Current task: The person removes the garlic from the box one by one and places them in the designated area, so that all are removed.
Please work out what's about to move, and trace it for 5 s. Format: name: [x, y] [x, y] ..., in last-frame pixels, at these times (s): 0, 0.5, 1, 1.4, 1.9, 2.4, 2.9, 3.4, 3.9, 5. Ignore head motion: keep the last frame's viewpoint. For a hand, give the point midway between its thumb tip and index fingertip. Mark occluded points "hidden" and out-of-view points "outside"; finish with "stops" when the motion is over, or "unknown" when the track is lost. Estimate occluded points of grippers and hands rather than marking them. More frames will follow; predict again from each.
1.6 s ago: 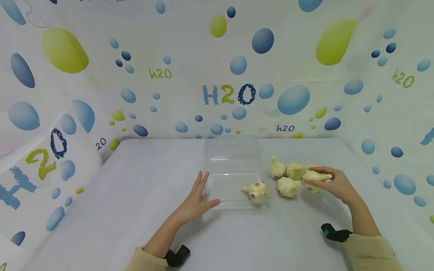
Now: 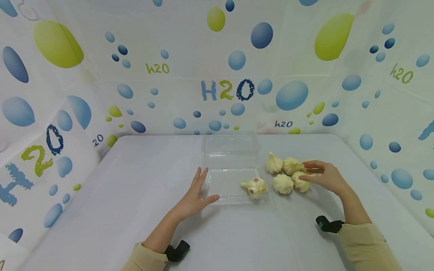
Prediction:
garlic bulb with purple spots: [256, 187] [256, 187] [256, 187] [256, 187] [256, 187] [256, 187] [256, 187] [256, 187] [253, 188] [255, 177]
right hand: [297, 170] [299, 164] [298, 161] [289, 162] [272, 166] [254, 169] [244, 173] [237, 181] [236, 187] [242, 177]

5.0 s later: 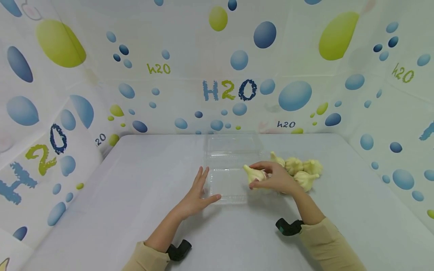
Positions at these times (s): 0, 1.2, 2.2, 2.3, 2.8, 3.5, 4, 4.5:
garlic bulb with purple spots: [257, 177] [288, 174] [329, 168] [331, 168] [334, 171] [325, 178] stops
right hand: [244, 177] [277, 170] [318, 161] [320, 162] [325, 164] [315, 173] [311, 173] [311, 172]

